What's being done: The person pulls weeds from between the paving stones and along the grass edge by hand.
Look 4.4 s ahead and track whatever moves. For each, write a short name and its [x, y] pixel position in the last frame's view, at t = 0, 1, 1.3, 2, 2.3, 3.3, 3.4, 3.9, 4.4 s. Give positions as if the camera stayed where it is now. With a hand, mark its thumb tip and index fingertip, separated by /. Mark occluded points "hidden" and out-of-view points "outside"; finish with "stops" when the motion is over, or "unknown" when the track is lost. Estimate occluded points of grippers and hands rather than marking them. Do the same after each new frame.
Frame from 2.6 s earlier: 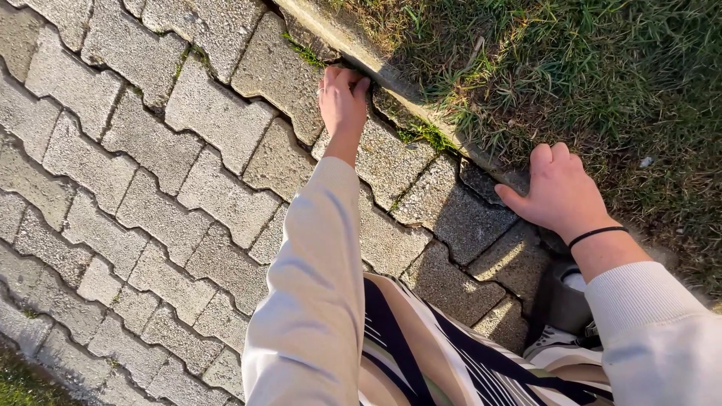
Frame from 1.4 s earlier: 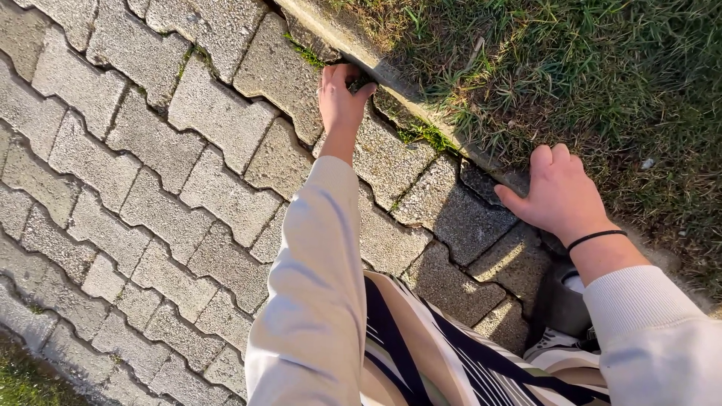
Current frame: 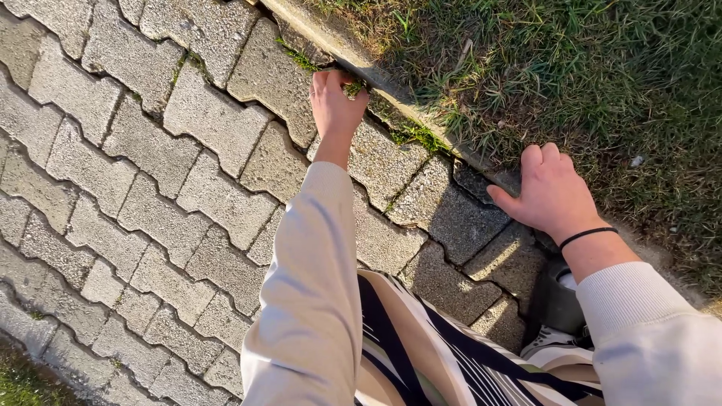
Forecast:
small green weed sprig: [352, 88] hidden hidden [348, 82] [347, 81] [341, 78] [340, 77] [302, 58] [311, 62]
left hand: [362, 92]/[348, 84] [357, 97]/[343, 86] [354, 91]/[346, 86] [346, 82]/[346, 87] [350, 81]/[343, 84] [347, 81]/[343, 82] [344, 80]/[342, 80] [312, 55]/[315, 55] [322, 52]/[324, 46]

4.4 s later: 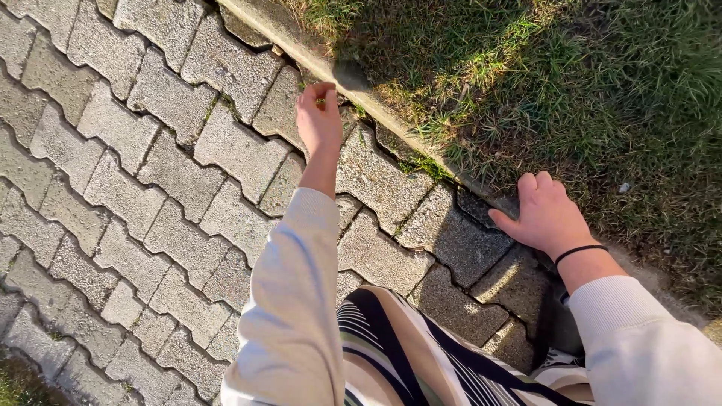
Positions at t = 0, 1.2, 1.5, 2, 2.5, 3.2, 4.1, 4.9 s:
left hand: [331, 93]/[333, 88] [363, 121]/[353, 115] [362, 120]/[352, 115] [357, 125]/[352, 119] [333, 98]/[330, 101] [369, 119]/[361, 118] [351, 115]/[349, 120] [319, 74]/[333, 49]

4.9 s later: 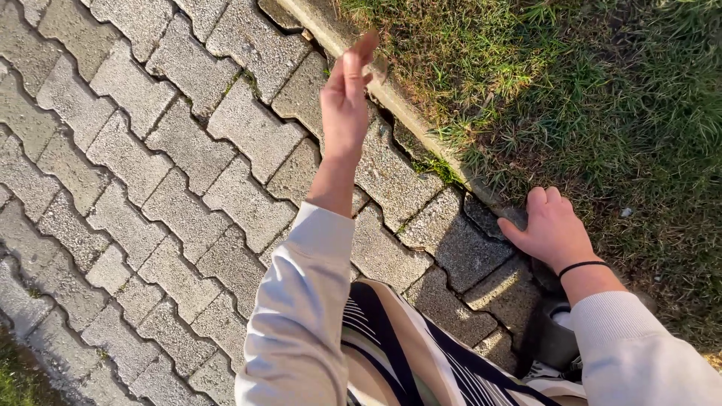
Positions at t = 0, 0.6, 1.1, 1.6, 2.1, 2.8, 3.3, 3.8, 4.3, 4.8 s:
left hand: [353, 57]/[368, 36] [295, 255]/[243, 237] [291, 259]/[236, 236] [297, 258]/[242, 235] [275, 230]/[248, 233] [339, 79]/[333, 72] [342, 80]/[337, 83] [348, 87]/[332, 82] [351, 87]/[345, 90] [347, 91]/[342, 96]
right hand: [501, 223]/[532, 211] [513, 220]/[545, 206] [500, 216]/[525, 219] [452, 177]/[472, 169] [377, 117]/[370, 97] [373, 110]/[360, 83] [373, 110]/[366, 86] [373, 109]/[366, 84] [374, 113]/[370, 89] [372, 112]/[368, 90]

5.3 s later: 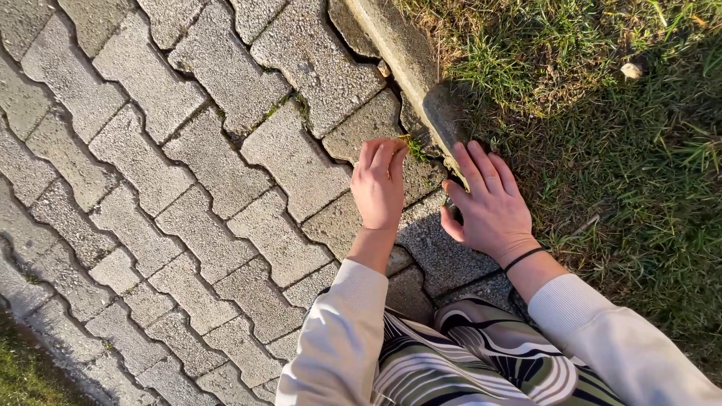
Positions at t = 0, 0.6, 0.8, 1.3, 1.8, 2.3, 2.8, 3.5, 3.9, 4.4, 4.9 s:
left hand: [405, 147]/[403, 149] [422, 161]/[398, 126] [409, 158]/[402, 139] [405, 145]/[400, 149] [406, 145]/[399, 151] [425, 167]/[423, 136] [420, 142]/[408, 137] [429, 164]/[406, 117] [416, 152]/[404, 134] [407, 142]/[403, 142] [413, 143]/[406, 148]

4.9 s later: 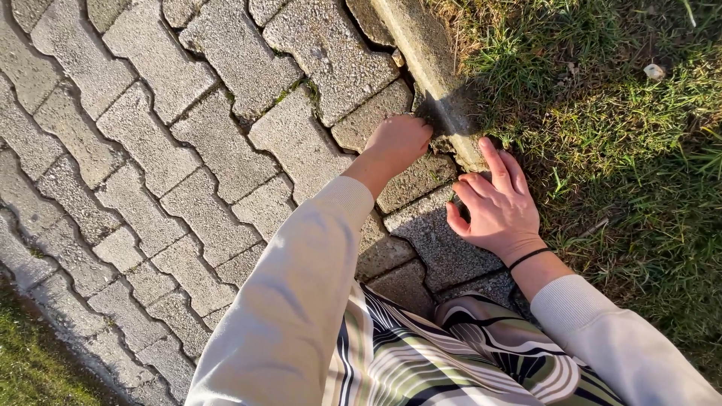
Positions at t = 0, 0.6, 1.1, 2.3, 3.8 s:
green grassy weed tuft: hidden [413, 137] [381, 168] hidden hidden
left hand: [426, 139]/[419, 144] [407, 149]/[401, 152] [388, 175]/[378, 175] [415, 198]/[406, 216] [315, 107]/[316, 113]
right hand: [448, 201]/[457, 192] [447, 201]/[457, 188] [447, 203]/[458, 191] [458, 202]/[464, 195] [419, 145]/[422, 145]

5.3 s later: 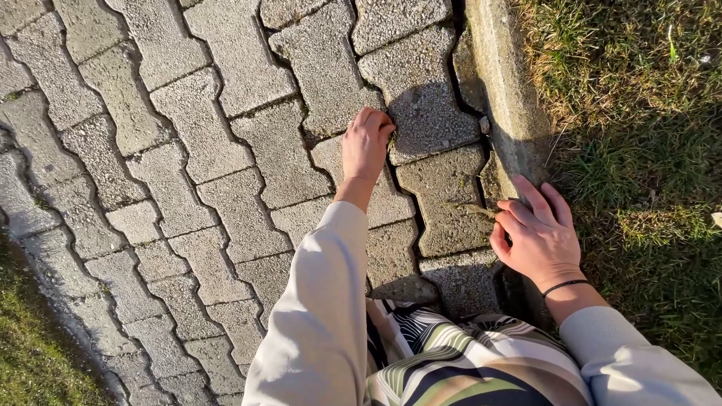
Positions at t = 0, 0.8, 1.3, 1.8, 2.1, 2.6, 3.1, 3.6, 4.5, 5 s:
left hand: [395, 126]/[387, 126] [397, 128]/[386, 126] [394, 134]/[384, 125] [378, 140]/[379, 140] [393, 133]/[385, 142] [542, 107]/[571, 47] [421, 138]/[387, 119] [392, 133]/[385, 119] [390, 136]/[386, 132] [563, 155]/[585, 146]

